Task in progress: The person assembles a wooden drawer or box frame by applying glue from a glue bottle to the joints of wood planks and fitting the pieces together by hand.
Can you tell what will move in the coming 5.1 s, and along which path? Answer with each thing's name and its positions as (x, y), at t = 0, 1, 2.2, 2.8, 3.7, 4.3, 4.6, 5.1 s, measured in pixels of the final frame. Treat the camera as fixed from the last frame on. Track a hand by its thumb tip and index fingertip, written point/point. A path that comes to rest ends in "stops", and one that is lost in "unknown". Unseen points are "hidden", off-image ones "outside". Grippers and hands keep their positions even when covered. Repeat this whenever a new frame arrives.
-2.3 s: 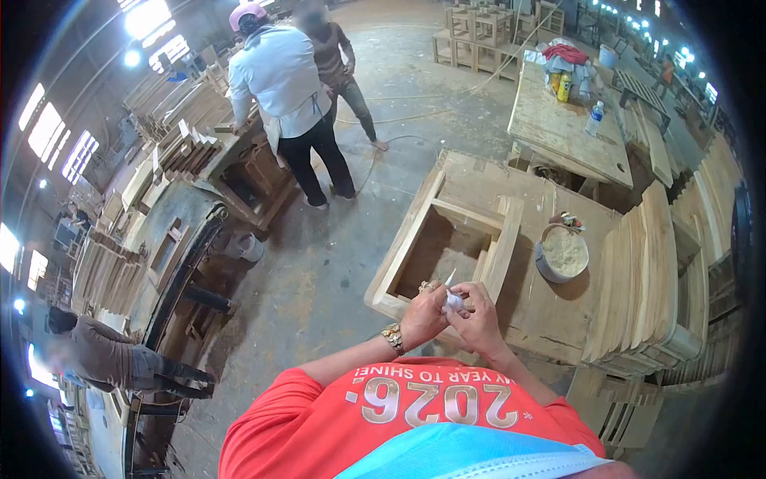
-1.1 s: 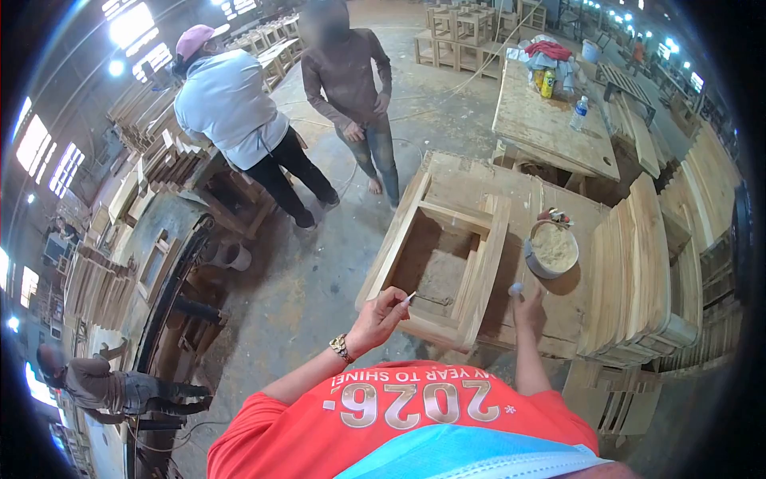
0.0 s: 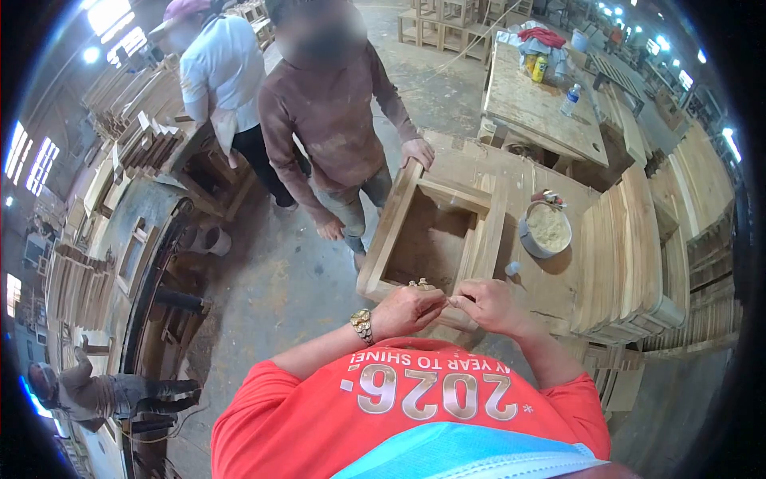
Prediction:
white glue bottle with long nozzle: (440, 303) (445, 299) (454, 306) (444, 304) (430, 285) (431, 299) (422, 299) (423, 300)
left hand: (441, 310)/(438, 305) (440, 306)/(437, 301) (445, 315)/(447, 312) (437, 312)/(438, 310) (434, 287)/(430, 286) (431, 301)/(430, 298) (424, 302)/(423, 297) (425, 304)/(420, 301)
right hand: (453, 300)/(462, 300) (457, 301)/(459, 304) (463, 318)/(451, 281) (456, 319)/(443, 285) (512, 272)/(510, 251) (445, 302)/(443, 278) (439, 299)/(433, 280) (440, 300)/(434, 283)

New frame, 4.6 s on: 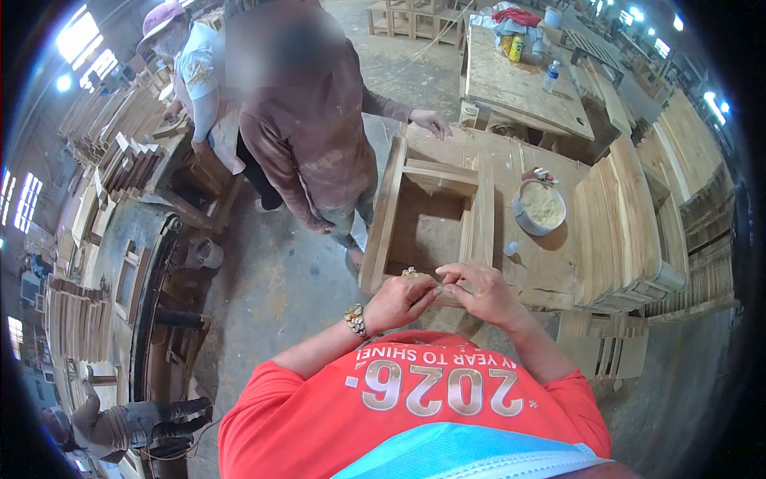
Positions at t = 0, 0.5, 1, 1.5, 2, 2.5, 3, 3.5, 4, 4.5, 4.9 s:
white glue bottle with long nozzle: (433, 291) (435, 292) (438, 294) (436, 296) (433, 297) (429, 301) (425, 298) (427, 295) (427, 297) (422, 301) (421, 300)
left hand: (435, 294)/(433, 289) (437, 295)/(431, 293) (438, 298)/(436, 293) (437, 299)/(435, 295) (433, 302)/(431, 296) (430, 304)/(425, 301) (426, 299)/(424, 294) (429, 302)/(425, 297) (425, 300)/(423, 296) (423, 303)/(422, 297) (421, 304)/(418, 299)
right hand: (450, 289)/(443, 271) (452, 290)/(445, 273) (454, 291)/(449, 269) (451, 294)/(447, 273) (444, 294)/(438, 272) (444, 293)/(429, 274) (442, 290)/(437, 267) (440, 292)/(427, 273) (440, 292)/(431, 264) (438, 299)/(431, 266) (434, 300)/(424, 277)

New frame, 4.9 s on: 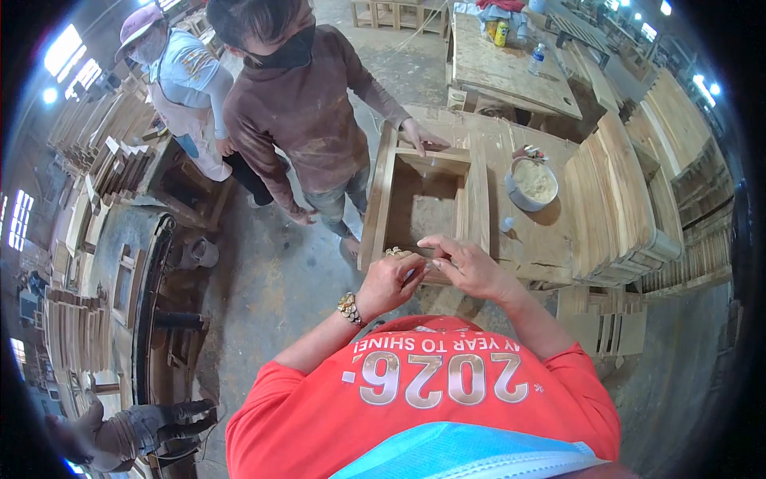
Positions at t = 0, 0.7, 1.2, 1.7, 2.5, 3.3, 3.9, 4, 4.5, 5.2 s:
white glue bottle with long nozzle: (424, 268) (413, 257) (417, 262) (426, 256) (452, 259) (477, 258) (491, 266) (496, 267) (492, 281) (420, 282)
left hand: (424, 273)/(420, 268) (415, 256)/(419, 261) (421, 259)/(425, 264) (424, 257)/(428, 260) (455, 262)/(449, 256) (474, 264)/(477, 253) (489, 274)/(488, 264) (494, 275)/(492, 265) (497, 283)/(493, 274) (424, 285)/(426, 274)
right hand: (437, 266)/(425, 244) (432, 248)/(434, 228) (433, 251)/(432, 234) (442, 237)/(443, 227) (468, 245)/(459, 231) (493, 251)/(489, 221) (507, 258)/(502, 240) (508, 256)/(504, 240) (510, 258)/(503, 242) (435, 259)/(425, 244)

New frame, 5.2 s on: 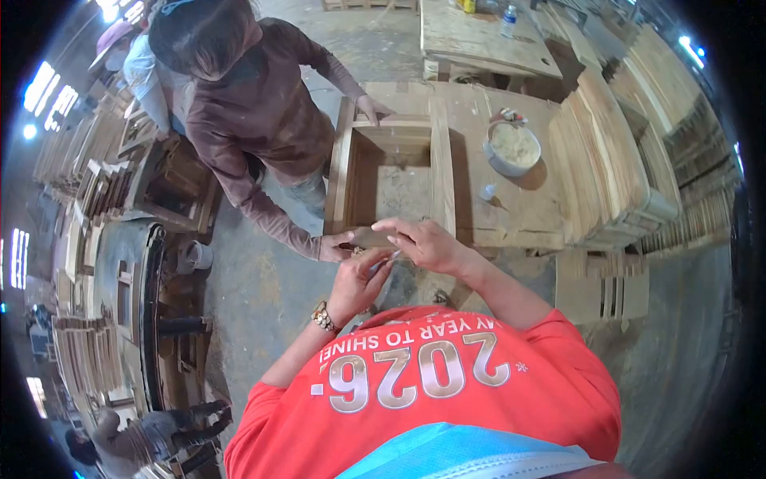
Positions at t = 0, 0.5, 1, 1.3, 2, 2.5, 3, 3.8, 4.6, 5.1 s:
white glue bottle with long nozzle: (384, 263) (341, 254) (360, 258) (381, 249) (426, 206) (418, 204) (426, 194) (438, 178) (385, 167) (372, 209)
left hand: (389, 266)/(391, 255) (344, 255)/(355, 253) (360, 258)/(370, 257) (385, 251)/(392, 247) (429, 213)/(430, 204) (416, 207)/(421, 200) (405, 217)/(404, 209) (443, 190)/(444, 183) (394, 185)/(395, 157) (341, 181)/(336, 174)
right hand: (395, 239)/(382, 224) (353, 244)/(354, 223) (389, 246)/(397, 233) (407, 235)/(416, 216) (436, 192)/(442, 177) (424, 213)/(426, 193) (419, 223)/(419, 200) (449, 143)/(452, 129) (388, 127)/(397, 100) (354, 176)/(357, 138)

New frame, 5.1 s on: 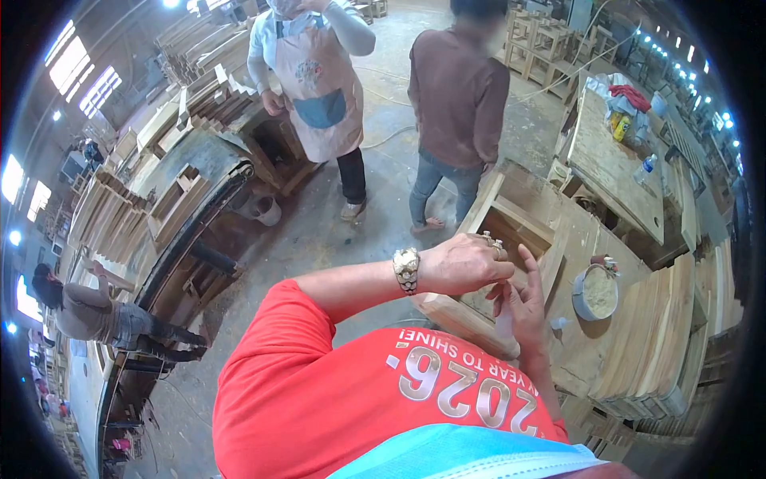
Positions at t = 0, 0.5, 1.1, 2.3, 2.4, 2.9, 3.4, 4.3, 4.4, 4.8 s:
white glue bottle with long nozzle: (504, 319) (481, 303) (474, 308) (456, 307) (469, 306) (528, 301) (521, 296) (538, 296) (540, 300) (527, 302)
left hand: (495, 282)/(495, 274) (477, 294)/(467, 302) (471, 299)/(460, 306) (450, 296)/(441, 306) (419, 229)/(413, 241) (433, 262)/(438, 251) (520, 303)/(521, 296) (542, 303)/(539, 291) (543, 307)/(541, 296) (531, 312)/(531, 296)
right hand: (506, 284)/(520, 248) (480, 302)/(493, 259) (476, 310)/(486, 270) (473, 327)/(472, 296) (510, 310)/(518, 279) (545, 273)/(554, 250) (543, 276)/(551, 259) (573, 277)/(575, 264) (575, 279)/(577, 266) (614, 280)/(616, 276)

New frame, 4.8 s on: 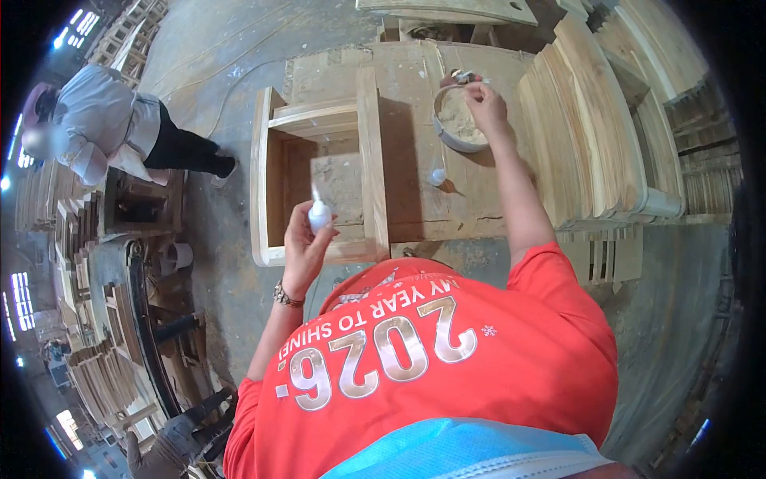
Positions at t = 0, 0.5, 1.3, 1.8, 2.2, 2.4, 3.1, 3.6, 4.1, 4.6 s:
white glue bottle with long nozzle: (320, 216) (253, 247) (210, 273) (196, 286) (198, 263) (203, 259) (204, 271) (194, 286) (211, 234) (241, 157)
left hand: (331, 223)/(322, 205) (262, 249)/(254, 238) (216, 274)/(211, 265) (201, 288)/(198, 281) (202, 267)/(199, 257) (209, 263)/(205, 252) (207, 273)/(201, 264) (199, 289)/(195, 280) (218, 242)/(214, 229) (249, 158)/(236, 154)
right hand: (466, 96)/(467, 89) (455, 106)/(455, 101) (288, 101)/(288, 100) (239, 165)/(244, 138) (228, 175)/(238, 140) (257, 147)/(266, 111) (243, 159)/(255, 125) (257, 151)/(266, 118) (351, 150)/(378, 119) (350, 164)/(350, 137)

